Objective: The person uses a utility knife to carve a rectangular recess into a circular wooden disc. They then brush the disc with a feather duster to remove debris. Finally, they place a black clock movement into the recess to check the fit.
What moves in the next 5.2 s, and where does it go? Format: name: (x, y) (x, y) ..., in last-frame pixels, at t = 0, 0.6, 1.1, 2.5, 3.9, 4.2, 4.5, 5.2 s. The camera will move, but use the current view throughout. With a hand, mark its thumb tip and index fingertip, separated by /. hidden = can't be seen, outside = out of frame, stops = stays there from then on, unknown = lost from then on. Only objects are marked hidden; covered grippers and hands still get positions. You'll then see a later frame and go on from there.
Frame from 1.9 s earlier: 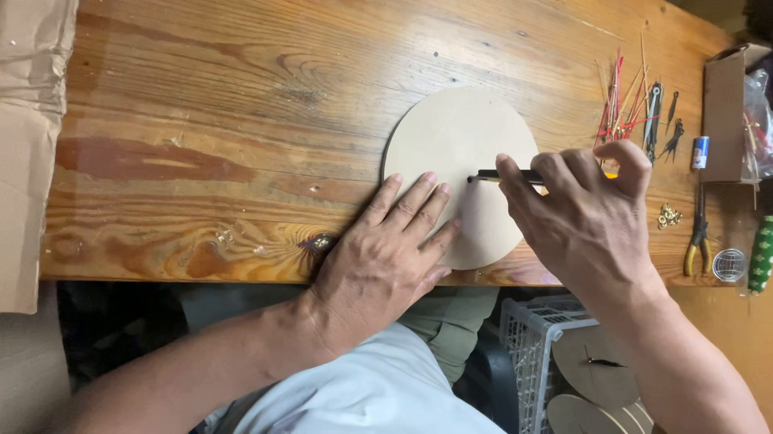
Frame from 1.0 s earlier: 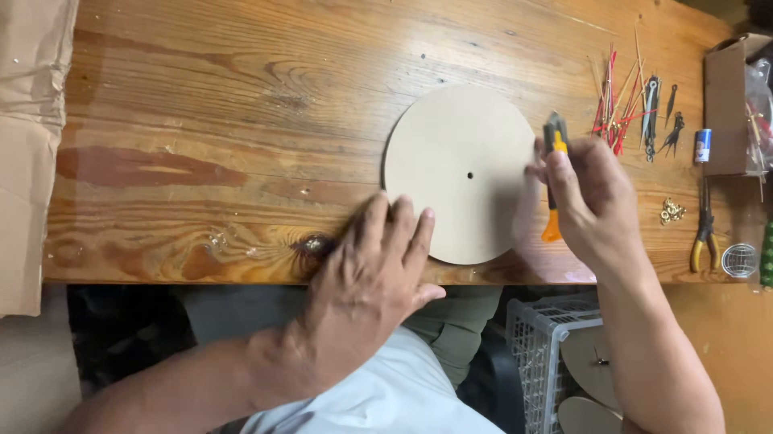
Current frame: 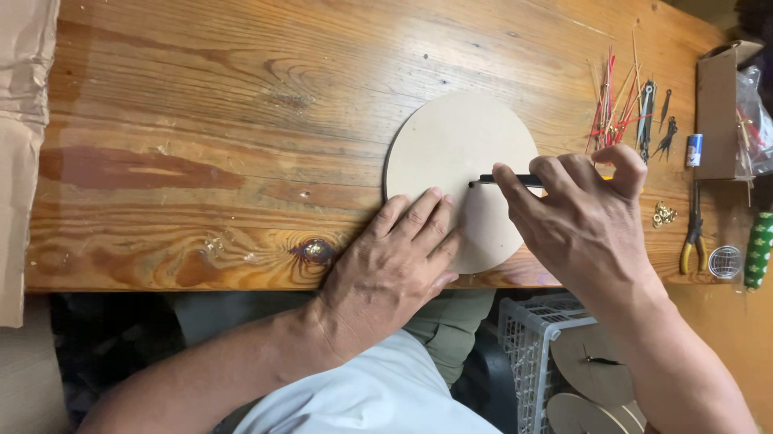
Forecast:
yellow and black utility knife: (529, 181) (525, 186) (525, 186) (513, 198) (518, 195) (515, 192) stops
left hand: (455, 275)/(456, 232) (455, 274)/(456, 230) (456, 274)/(457, 227) (458, 272)/(460, 226) (467, 261)/(465, 229) (470, 263)/(467, 228) (470, 258)/(465, 229) (469, 256)/(465, 226)
right hand: (517, 184)/(495, 170) (502, 196)/(499, 169) (506, 195)/(499, 171) (508, 201)/(503, 192) (511, 209)/(507, 176) (506, 202)/(505, 176) (501, 205)/(499, 177) (502, 204)/(498, 176)

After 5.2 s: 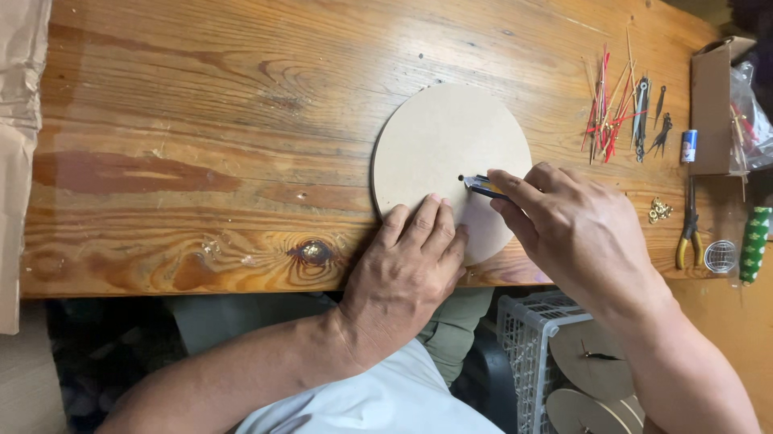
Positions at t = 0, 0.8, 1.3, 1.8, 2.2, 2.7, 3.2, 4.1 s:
yellow and black utility knife: (504, 193) (495, 196) (488, 199) (494, 195) (551, 187) (540, 188) (527, 196) (497, 186)
left hand: (464, 255)/(460, 225) (453, 255)/(457, 222) (447, 260)/(465, 220) (458, 261)/(462, 219) (475, 270)/(470, 195) (460, 251)/(471, 166) (444, 273)/(460, 203) (445, 270)/(454, 202)
right hand: (496, 203)/(492, 175) (491, 212)/(487, 183) (482, 215)/(493, 191) (487, 207)/(502, 194) (514, 198)/(551, 204) (507, 201)/(539, 202) (512, 200)/(525, 183) (486, 197)/(508, 195)

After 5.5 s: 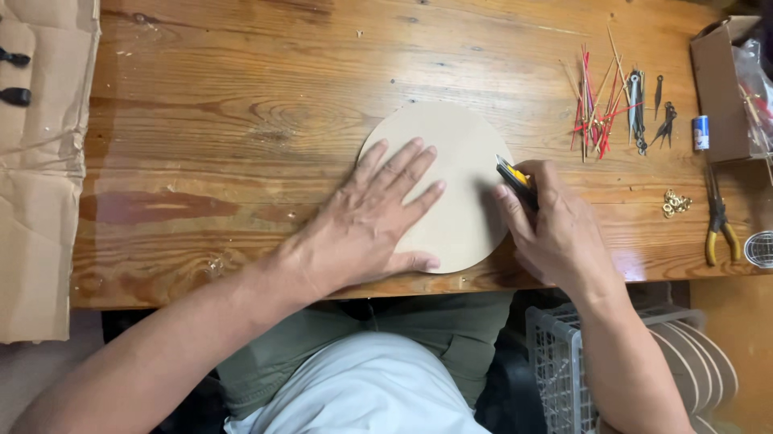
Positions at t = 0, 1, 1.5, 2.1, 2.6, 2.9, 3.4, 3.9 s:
round wooden disc: (438, 188) (445, 195) (424, 202) stops
yellow and black utility knife: (523, 186) (524, 172) (505, 163) (470, 217) (468, 214) (467, 214) (473, 209) (475, 210)
left hand: (439, 266)/(444, 183) (421, 256)/(412, 171) (418, 295)/(393, 215) stops
right hand: (499, 195)/(519, 177) (482, 198)/(521, 145) (503, 176)/(510, 126) (472, 235)/(465, 204) (466, 235)/(465, 203) (464, 233)/(462, 206) (498, 231)/(459, 192) (483, 232)/(479, 191)

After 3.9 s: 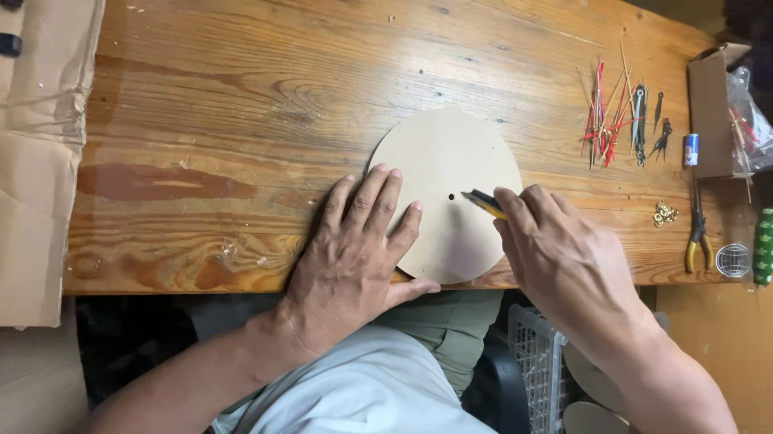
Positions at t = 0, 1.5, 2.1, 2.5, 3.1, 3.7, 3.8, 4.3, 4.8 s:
round wooden disc: (447, 197) (448, 196) (452, 194) (480, 196) (354, 116) (400, 176) (413, 180) (434, 191) (442, 192)
yellow and black utility knife: (496, 209) (491, 215) (580, 206) (625, 240) (579, 198) (543, 210) (533, 210) (559, 201) (544, 194)
left hand: (440, 288)/(417, 208) (440, 288)/(418, 206) (441, 291)/(419, 207) (365, 237)/(438, 196) (288, 153)/(317, 202) (344, 217)/(360, 204) (354, 216)/(367, 203) (399, 244)/(368, 184) (436, 272)/(424, 215)
right hand: (503, 231)/(502, 189) (490, 234)/(493, 193) (571, 204)/(548, 209) (643, 232)/(596, 227) (547, 184)/(546, 199) (509, 214)/(496, 203) (497, 211)/(509, 214) (522, 202)/(543, 203) (524, 196)/(525, 212)

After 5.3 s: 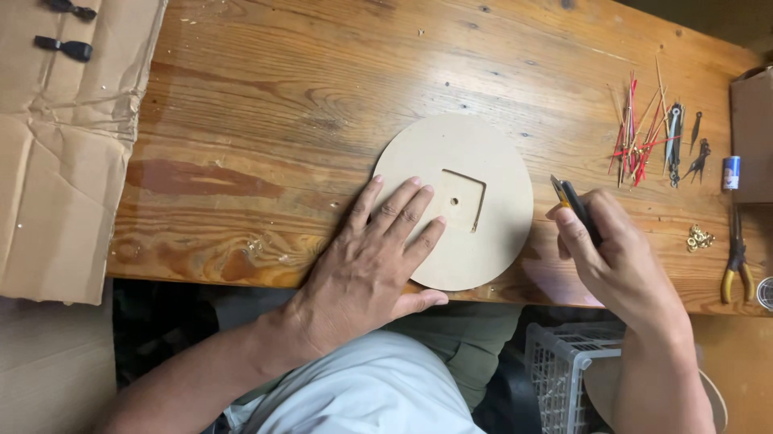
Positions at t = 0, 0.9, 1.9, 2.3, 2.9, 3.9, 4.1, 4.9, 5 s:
yellow and black utility knife: (577, 215) (511, 193) (510, 195) (506, 200) (503, 204) (502, 205) (504, 205) (496, 207) (493, 207)
left hand: (448, 298)/(443, 219) (450, 296)/(449, 222) (450, 296)/(449, 222) (453, 294)/(449, 223) (426, 286)/(431, 214) (438, 293)/(435, 224) (443, 294)/(435, 224) stops
right hand: (561, 213)/(572, 244) (489, 197)/(480, 187) (486, 200)/(484, 192) (486, 204)/(485, 192) (486, 211)/(487, 192) (484, 212)/(483, 194) (486, 217)/(485, 189) (482, 217)/(485, 199) (481, 218)/(485, 200)

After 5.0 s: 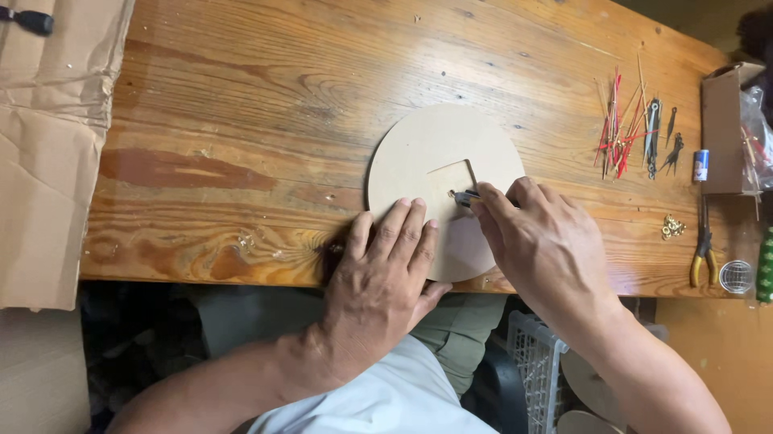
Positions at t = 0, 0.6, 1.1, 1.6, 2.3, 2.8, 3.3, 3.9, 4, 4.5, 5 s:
left hand: (447, 285)/(435, 221) (426, 279)/(422, 203) (425, 281)/(422, 225) (430, 280)/(426, 227) (425, 279)/(426, 230) (429, 282)/(431, 233) (446, 281)/(438, 237) (440, 281)/(433, 233) (430, 278)/(435, 229) (447, 282)/(441, 236) (437, 274)/(442, 236)

